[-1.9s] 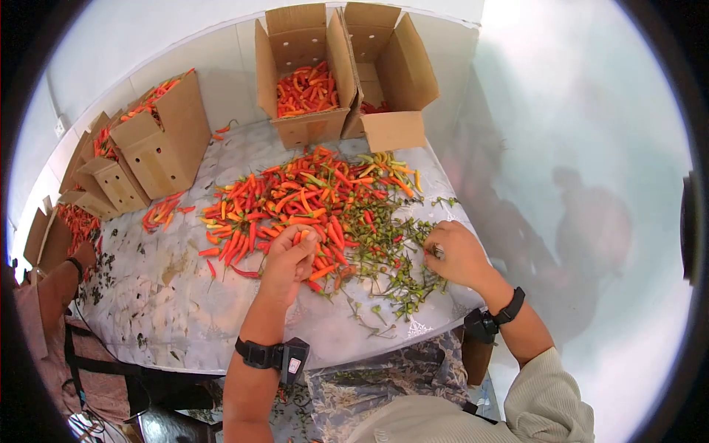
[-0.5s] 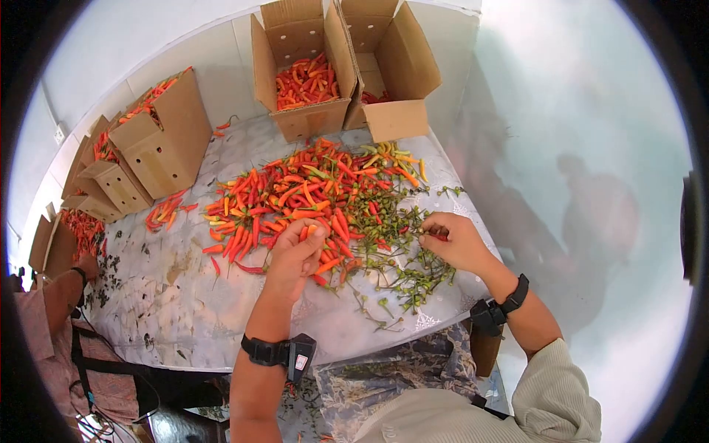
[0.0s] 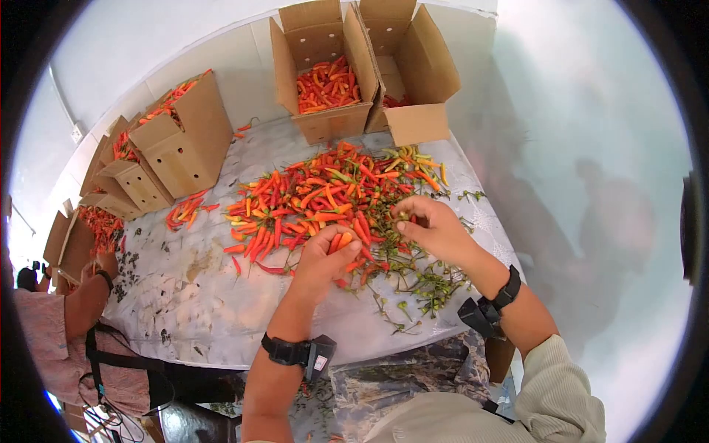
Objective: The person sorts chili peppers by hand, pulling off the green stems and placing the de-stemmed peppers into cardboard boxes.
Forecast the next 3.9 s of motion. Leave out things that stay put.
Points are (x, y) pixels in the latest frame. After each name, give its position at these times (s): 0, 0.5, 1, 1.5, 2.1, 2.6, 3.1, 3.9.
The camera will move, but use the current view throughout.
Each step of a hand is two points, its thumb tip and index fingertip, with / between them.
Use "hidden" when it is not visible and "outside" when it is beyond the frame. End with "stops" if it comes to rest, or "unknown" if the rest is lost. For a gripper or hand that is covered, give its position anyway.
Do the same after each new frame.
bunch of red and orange chili peppers: (340, 240) (346, 240) (342, 240) (336, 238) (339, 245) (345, 246) (344, 249) (326, 241)
red chili pepper: (405, 217) (382, 234) (369, 244) hidden hidden hidden hidden hidden
heap of loose green stems: (436, 281) (436, 281) (436, 281) (436, 281) (436, 281) (436, 281) (436, 281) (440, 265)
left hand: (357, 241)/(354, 241) (357, 238)/(359, 239) (360, 242)/(353, 239) (353, 236)/(348, 233) (361, 244)/(359, 241) (365, 244)/(361, 237) (364, 249)/(363, 244) (340, 234)/(343, 234)
right hand: (400, 227)/(397, 214) (378, 223)/(377, 215) (369, 240)/(370, 235) (392, 257)/(390, 244) (379, 245)/(377, 234) (375, 247)/(377, 236) (377, 249)/(379, 244) (431, 299)/(430, 278)

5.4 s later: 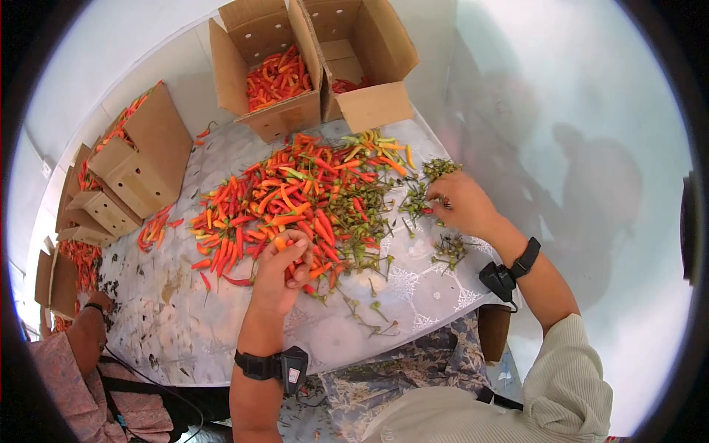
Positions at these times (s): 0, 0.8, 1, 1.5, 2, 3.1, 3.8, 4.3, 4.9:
heap of loose green stems: (430, 194) (440, 177) (451, 184) (450, 168) hidden hidden hidden hidden hidden
short red chili piece: (428, 209) (421, 196) (399, 212) (475, 152) (453, 220) (317, 236) (351, 175) hidden hidden
clump of green chili stems: (357, 216) (357, 216) (357, 216) (357, 216) (357, 216) (357, 216) (357, 216) (353, 211) (379, 185)
right hand: (440, 205)/(436, 199) (429, 204)/(422, 199) (409, 216)/(396, 214) (476, 156)/(471, 154) (460, 216)/(448, 223) (329, 244)/(324, 231) (356, 194)/(358, 175) (351, 226)/(340, 204) (393, 177)/(384, 166)

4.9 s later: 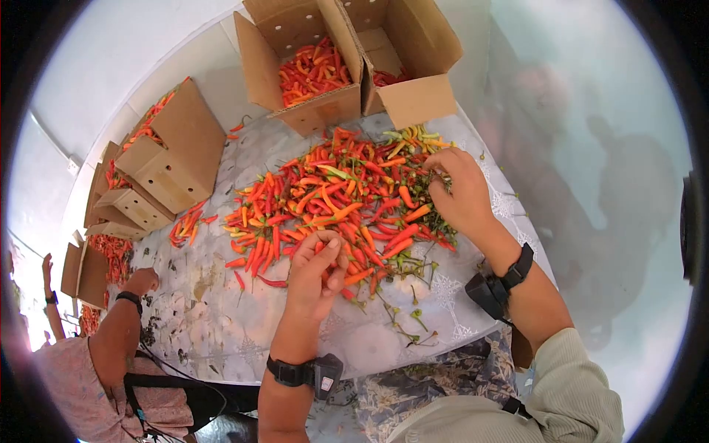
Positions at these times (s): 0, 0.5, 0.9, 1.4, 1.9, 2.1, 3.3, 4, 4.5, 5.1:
bunch of red and orange chili peppers: (325, 255) (326, 257) (340, 264) (345, 269) (325, 261) (323, 256) (325, 254) (332, 262) (324, 257) (327, 255)
long orange chili pepper: (418, 213) (382, 206) (368, 258) (374, 264) (330, 257) hidden hidden hidden hidden hidden
orange-red chili pepper: (399, 248) (399, 248) (399, 248) (399, 248) (399, 248) (399, 248) (394, 247) (335, 273) hidden hidden
slender red chili pepper: hidden hidden hidden hidden hidden hidden hidden (379, 238) (380, 234) (353, 253)
left hand: (335, 242)/(337, 242) (333, 241)/(341, 240) (373, 262)/(362, 248) (376, 271)/(369, 264) (320, 237)/(333, 236) (323, 238)/(331, 238) (337, 248)/(337, 242) (341, 250)/(347, 242) (334, 244)/(333, 234) (345, 248)/(341, 231)
right hand: (440, 180)/(432, 168) (405, 211)/(402, 197) (376, 254)/(373, 247) (380, 247)/(381, 256) (410, 213)/(412, 189) (416, 232)/(412, 214) (408, 250)/(402, 237) (398, 239)/(395, 223) (403, 236)/(400, 226) (373, 272)/(373, 261)

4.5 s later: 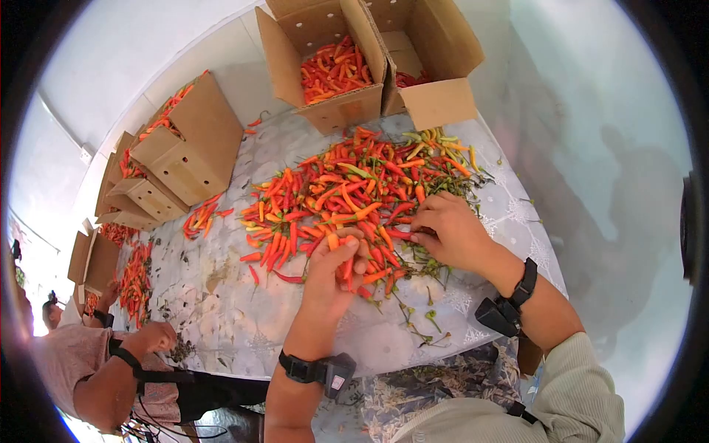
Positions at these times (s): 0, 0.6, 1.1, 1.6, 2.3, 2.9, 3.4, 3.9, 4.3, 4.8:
bunch of red and orange chili peppers: (343, 255) (347, 252) (364, 266) (366, 267) (339, 256) (336, 256) (364, 262) (371, 266) stops
slender red chili pepper: (399, 234) (373, 252) (378, 274) (378, 276) hidden hidden hidden hidden hidden hidden
bright red chili pepper: hidden hidden hidden hidden (407, 237) (388, 222) (378, 273) (385, 269) (388, 268) (387, 262)
left hand: (354, 242)/(354, 232) (366, 246)/(361, 230) (380, 260)/(380, 248) (387, 263)/(387, 254) (344, 237)/(346, 230) (349, 240)/(347, 236) (390, 262)/(382, 251) (393, 269)/(388, 257) (392, 266)/(388, 256) (391, 262)/(387, 251)
right hand: (421, 236)/(419, 227) (393, 271)/(393, 260) (399, 251)/(398, 242) (402, 259)/(406, 253) (428, 225)/(427, 216) (413, 232)/(409, 220) (400, 260)/(396, 250) (401, 263)/(399, 253) (402, 262)/(403, 255) (402, 260)/(406, 254)

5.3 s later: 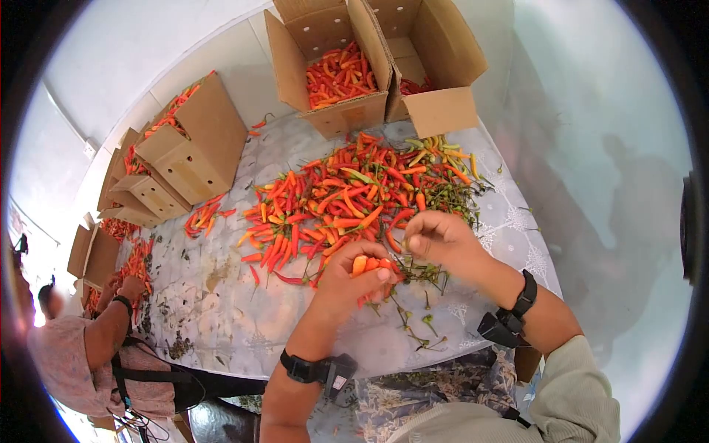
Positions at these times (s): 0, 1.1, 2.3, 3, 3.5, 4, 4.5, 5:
bunch of red and orange chili peppers: (370, 268) (355, 261) (369, 269) (360, 261) (365, 266) (370, 270) (368, 268) (352, 257)
orange-red chili pepper: hidden hidden hidden (438, 241) (387, 263) (388, 269) (387, 266) hidden
left hand: (389, 272)/(384, 257) (381, 255)/(375, 253) (388, 273)/(389, 262) (385, 261)/(378, 254) (396, 270)/(386, 255) (398, 274)/(396, 268) (396, 272)/(395, 263) (375, 254)/(370, 246)
right hand: (410, 241)/(409, 240) (409, 235)/(414, 230) (413, 224)/(414, 228) (433, 247)/(439, 240) (396, 258)/(396, 257) (397, 260)/(405, 257) (402, 258)/(408, 252) (449, 219)/(455, 209)

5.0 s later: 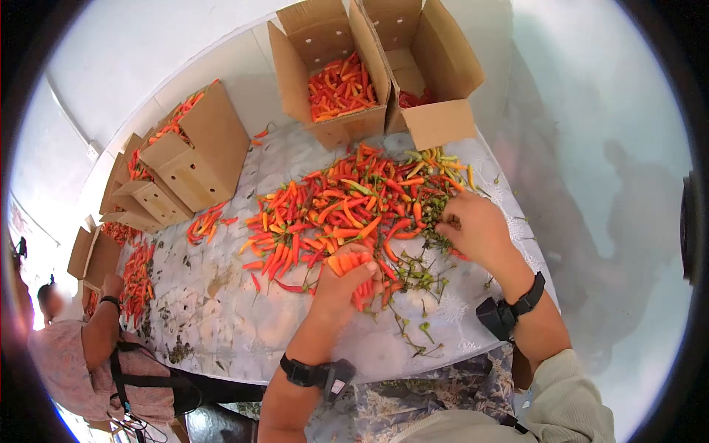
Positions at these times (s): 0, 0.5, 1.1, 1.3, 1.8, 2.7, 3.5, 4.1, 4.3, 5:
bunch of red and orange chili peppers: (351, 266) (355, 268) (363, 271) (367, 274) (366, 274) (362, 275) (363, 282) (363, 273) stops
thin red chili pepper: (458, 254) (431, 264) (392, 278) (391, 277) (383, 282) (380, 272) hidden hidden hidden hidden
left hand: (373, 263)/(368, 255) (380, 269)/(373, 261) (387, 273)/(380, 264) (390, 273)/(386, 263) (388, 277)/(388, 268) (388, 276)/(385, 264) (388, 293)/(387, 282) (389, 277)/(386, 269) stops
right hand: (446, 229)/(451, 220) (451, 252)/(455, 243) (401, 257)/(401, 253) (399, 261)/(399, 254) (399, 275)/(405, 263) (396, 265)/(400, 262) (403, 267)/(398, 278) (394, 273)/(398, 265) stops

